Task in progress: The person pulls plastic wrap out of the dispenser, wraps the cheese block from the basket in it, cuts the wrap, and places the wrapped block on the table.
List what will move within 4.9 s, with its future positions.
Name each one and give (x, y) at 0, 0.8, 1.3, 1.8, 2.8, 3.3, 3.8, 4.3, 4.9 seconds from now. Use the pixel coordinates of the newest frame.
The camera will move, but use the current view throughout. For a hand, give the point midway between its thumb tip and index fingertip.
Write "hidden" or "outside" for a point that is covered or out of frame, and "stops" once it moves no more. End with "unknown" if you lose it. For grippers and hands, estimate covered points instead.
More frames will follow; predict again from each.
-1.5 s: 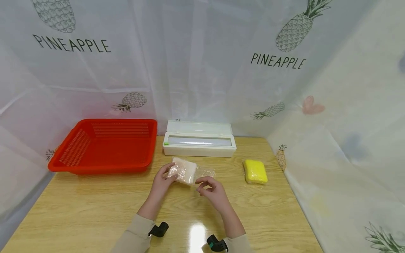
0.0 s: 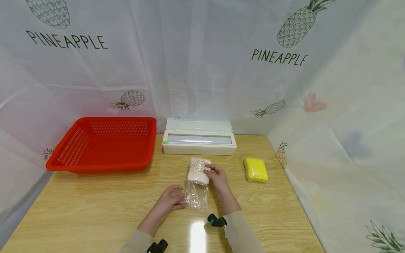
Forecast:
left hand: (183, 196) (188, 207) (188, 208) (188, 211) (189, 191) (191, 179) (192, 179) (195, 182) (193, 174)
right hand: (205, 171) (201, 172) (202, 191) (204, 209) (207, 191) (205, 178) (202, 181) (198, 181) (202, 173)

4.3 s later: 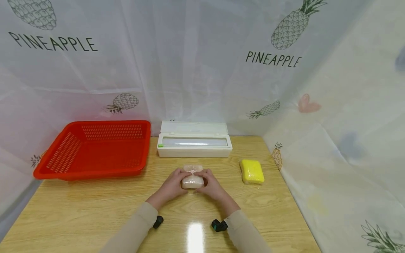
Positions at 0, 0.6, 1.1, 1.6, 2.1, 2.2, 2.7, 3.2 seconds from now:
pale pink cheese block in plastic wrap: (192, 179) (192, 175) (192, 179) (189, 187) (190, 183) (190, 183) (191, 183) hidden
left hand: (191, 186) (189, 177) (187, 175) (183, 176) (186, 183) stops
right hand: (194, 185) (197, 176) (200, 174) (198, 179) (194, 182) (193, 184) (192, 186) unknown

